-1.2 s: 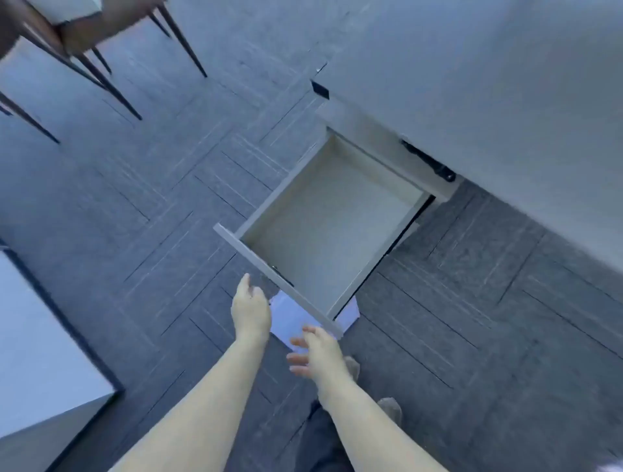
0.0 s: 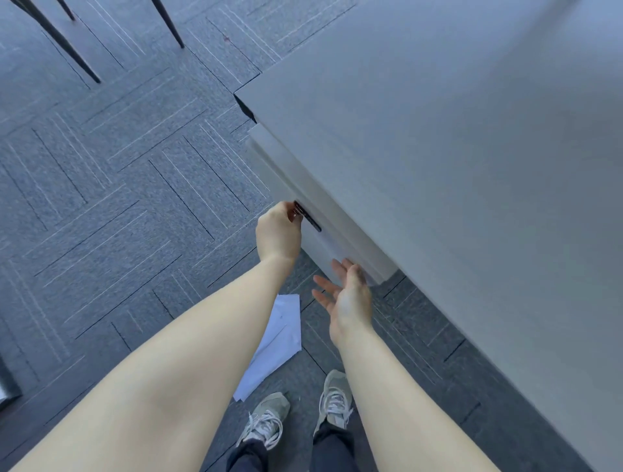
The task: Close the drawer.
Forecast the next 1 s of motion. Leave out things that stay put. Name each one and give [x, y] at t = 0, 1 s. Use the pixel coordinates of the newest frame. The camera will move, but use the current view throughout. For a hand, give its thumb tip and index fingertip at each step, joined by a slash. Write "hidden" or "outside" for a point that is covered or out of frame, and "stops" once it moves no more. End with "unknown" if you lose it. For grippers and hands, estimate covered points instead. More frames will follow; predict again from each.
left hand: [297, 214]/[298, 211] [217, 325]/[218, 320]
right hand: [355, 269]/[343, 259] [273, 317]/[267, 317]

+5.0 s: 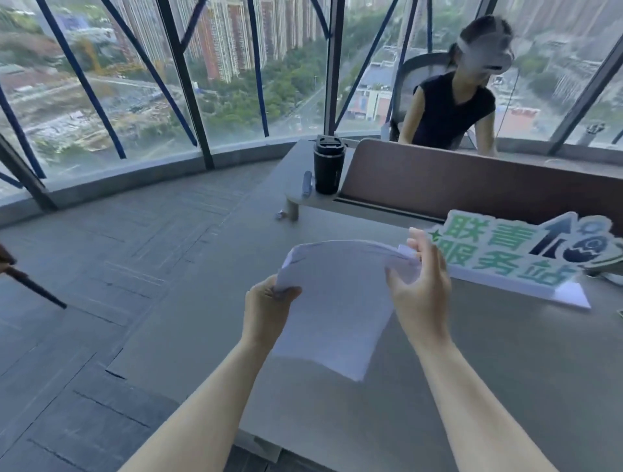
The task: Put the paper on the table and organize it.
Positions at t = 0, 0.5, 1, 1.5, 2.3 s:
stack of white paper sheets: [338, 304] [337, 293] [345, 285] [347, 304] [272, 269]
left hand: [298, 294]/[296, 302] [269, 271]/[266, 257] [286, 274]/[278, 249] [295, 293]/[295, 279] [233, 265]/[224, 267]
right hand: [389, 269]/[405, 234] [396, 289]/[413, 306] [389, 315]/[388, 318] [384, 325]/[382, 323] [310, 293]/[306, 295]

